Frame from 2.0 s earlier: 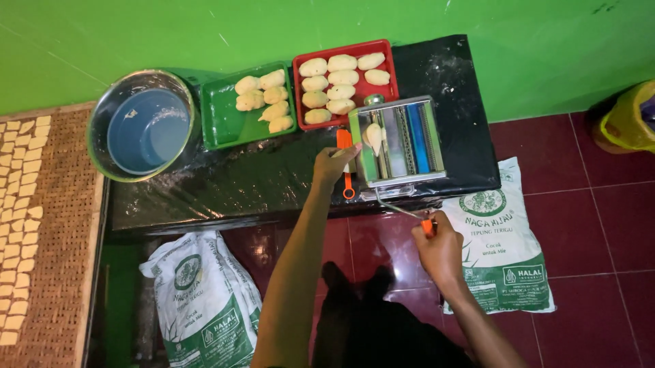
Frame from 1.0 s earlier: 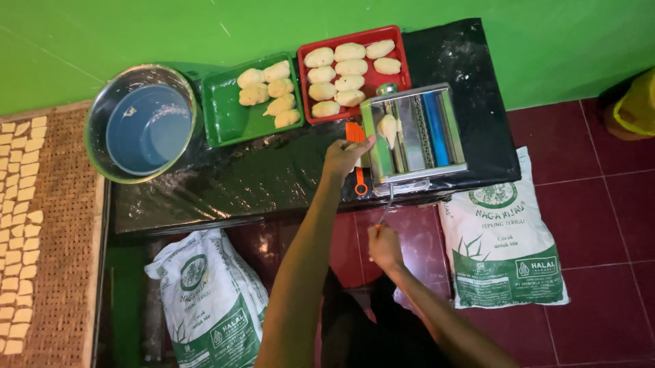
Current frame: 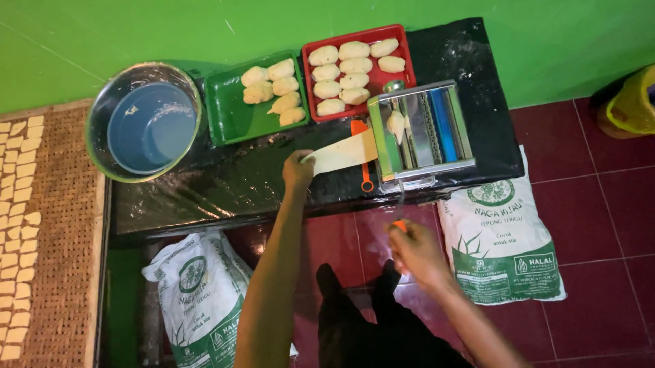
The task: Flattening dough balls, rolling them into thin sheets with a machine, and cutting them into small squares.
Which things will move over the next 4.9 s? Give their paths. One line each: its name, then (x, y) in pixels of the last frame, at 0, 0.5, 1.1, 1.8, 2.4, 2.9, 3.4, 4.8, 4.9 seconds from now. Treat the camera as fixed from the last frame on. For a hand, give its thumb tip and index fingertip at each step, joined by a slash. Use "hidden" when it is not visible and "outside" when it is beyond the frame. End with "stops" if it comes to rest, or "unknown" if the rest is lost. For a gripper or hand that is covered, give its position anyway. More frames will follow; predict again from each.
pale dough piece rolled into a sheet: (344, 153) (348, 157) (354, 155) (339, 153) (338, 154) (337, 155) (335, 161) stops
pasta machine crank with orange grip: (400, 231) (452, 226) (439, 215) (391, 220) (388, 229) (444, 222) (451, 221) (434, 249) (459, 243)
left hand: (313, 160)/(311, 153) (312, 163)/(309, 158) (324, 152)/(317, 146) (397, 138)/(383, 132) (401, 141)/(396, 132) (399, 143)/(392, 130) (397, 151)/(391, 133) (360, 119)/(393, 125) (359, 121)/(389, 128)
right hand: (391, 228)/(392, 242) (439, 228)/(441, 233) (424, 217)/(426, 223) (384, 218)/(379, 234) (376, 224)/(373, 233) (436, 224)/(431, 232) (439, 223)/(441, 224) (421, 239)/(412, 242) (446, 230)/(436, 236)

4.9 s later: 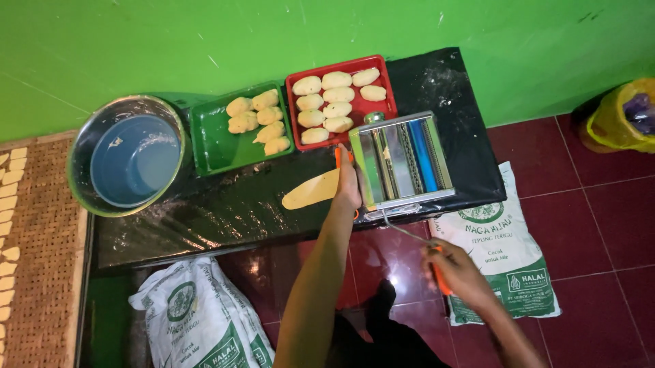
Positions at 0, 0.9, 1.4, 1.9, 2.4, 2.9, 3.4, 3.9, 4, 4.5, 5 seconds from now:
pale dough piece rolled into a sheet: (315, 188) (316, 184) (313, 185) (298, 178) (218, 215) (229, 220) (233, 213) (276, 205) (277, 205) (276, 207) (234, 213)
pasta machine crank with orange grip: (440, 272) (442, 258) stops
left hand: (338, 147)/(369, 151) (362, 151)/(347, 154) (345, 158)/(340, 155) (282, 161)/(282, 155) (166, 213)/(171, 204) (164, 231)/(169, 226) (155, 227)/(165, 215) (211, 216)/(213, 215) (212, 220)/(212, 215) (233, 231)/(225, 219) (248, 196)/(273, 193)
right hand: (429, 255)/(420, 262) (391, 154)/(386, 151) (388, 154)/(388, 154) (347, 192)/(349, 189) (329, 217)/(329, 216) (289, 204)/(294, 199) (304, 187)/(306, 184) (340, 183)/(344, 182) (340, 187)/(344, 184) (335, 185)/(340, 183) (283, 201)/(283, 195)

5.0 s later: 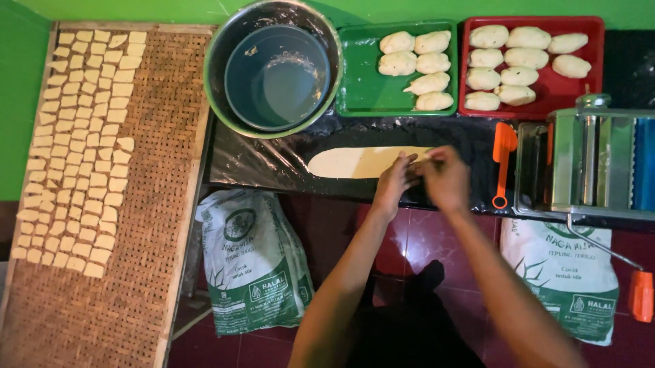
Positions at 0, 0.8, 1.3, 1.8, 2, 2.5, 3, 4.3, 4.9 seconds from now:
pale dough piece rolled into a sheet: (366, 162) (358, 160) (353, 161) (352, 161) (352, 162) (356, 162) (354, 159) stops
left hand: (402, 150)/(416, 153) (320, 162)/(322, 154) (314, 163)/(317, 156) (315, 166)/(316, 168) (315, 169)/(314, 165) (317, 164)/(317, 162) (320, 161)/(320, 156) (332, 193)/(326, 168) (333, 187)/(323, 163)
right hand: (426, 166)/(427, 159) (448, 176)/(447, 168) (443, 167)/(450, 168) (441, 166)/(447, 165) (432, 165)/(437, 163) (418, 161)/(422, 158) (420, 168)/(417, 165) (322, 181)/(321, 155) (331, 165)/(325, 140)

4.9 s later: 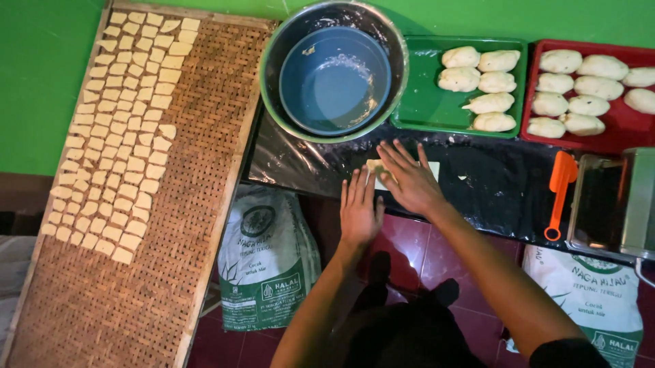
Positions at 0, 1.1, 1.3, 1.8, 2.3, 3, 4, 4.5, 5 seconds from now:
pale dough piece rolled into a sheet: (403, 175) (402, 166) (413, 165) (509, 170) outside outside outside outside outside
pasta machine crank with orange grip: (645, 277) (645, 277) (645, 277) (620, 308) (583, 281) (589, 275) (589, 276) (552, 261) (503, 248)
left hand: (380, 199)/(374, 173) (382, 166)/(375, 159) (396, 164)/(388, 159) (505, 170)/(503, 160) outside outside outside/(652, 155) outside/(648, 165) outside/(652, 170)
right hand: (382, 175)/(377, 148) (512, 239)/(520, 221) (542, 249)/(543, 233) outside (651, 318)/(630, 310) outside outside (608, 289)/(603, 289) (544, 266)/(536, 269)

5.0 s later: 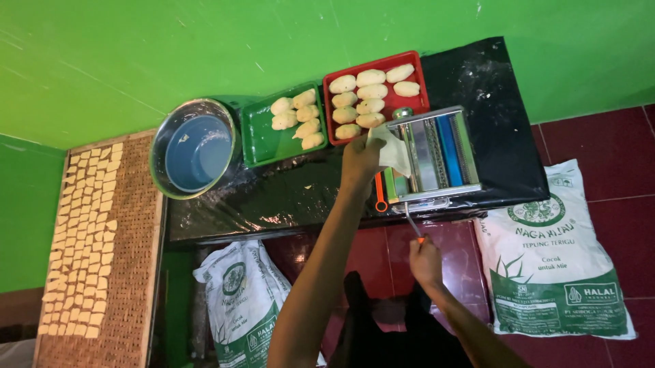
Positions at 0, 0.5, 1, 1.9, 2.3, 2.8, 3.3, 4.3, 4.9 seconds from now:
pasta machine crank with orange grip: (421, 242) (376, 247) (377, 257) (430, 248) (458, 241) (452, 237) (418, 238) (374, 245) (378, 254)
left hand: (382, 140)/(380, 140) (384, 139)/(384, 139) (384, 142)/(393, 141) stops
right hand: (413, 241)/(416, 247) (367, 248)/(364, 258) (370, 252)/(367, 258) (420, 250)/(416, 254) (446, 241)/(447, 244) (441, 235)/(448, 242) (405, 239)/(414, 246) (369, 249)/(367, 261) (372, 249)/(366, 259)

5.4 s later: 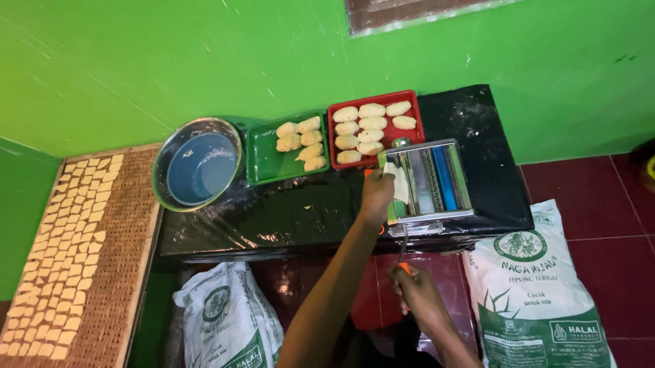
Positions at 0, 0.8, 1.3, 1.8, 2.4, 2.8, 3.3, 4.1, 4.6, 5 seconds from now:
pasta machine crank with orange grip: (404, 272) (452, 268) (447, 268) (421, 270) (384, 272) (363, 277) (388, 283) (451, 270) (442, 268) (415, 274)
left hand: (390, 179)/(392, 171) (387, 180)/(390, 171) (391, 184)/(394, 174) (391, 183)/(394, 182) (386, 185)/(389, 182) (393, 183)/(394, 185) (393, 186)/(391, 182) (392, 186)/(388, 175) (384, 193)/(384, 181) (390, 194)/(388, 171)
right hand: (394, 274)/(396, 286) (445, 268)/(443, 273) (440, 268)/(449, 271) (416, 271)/(418, 276) (379, 276)/(377, 286) (358, 282)/(354, 290) (385, 284)/(377, 282) (442, 272)/(444, 270) (438, 271)/(445, 262) (405, 274)/(413, 275)

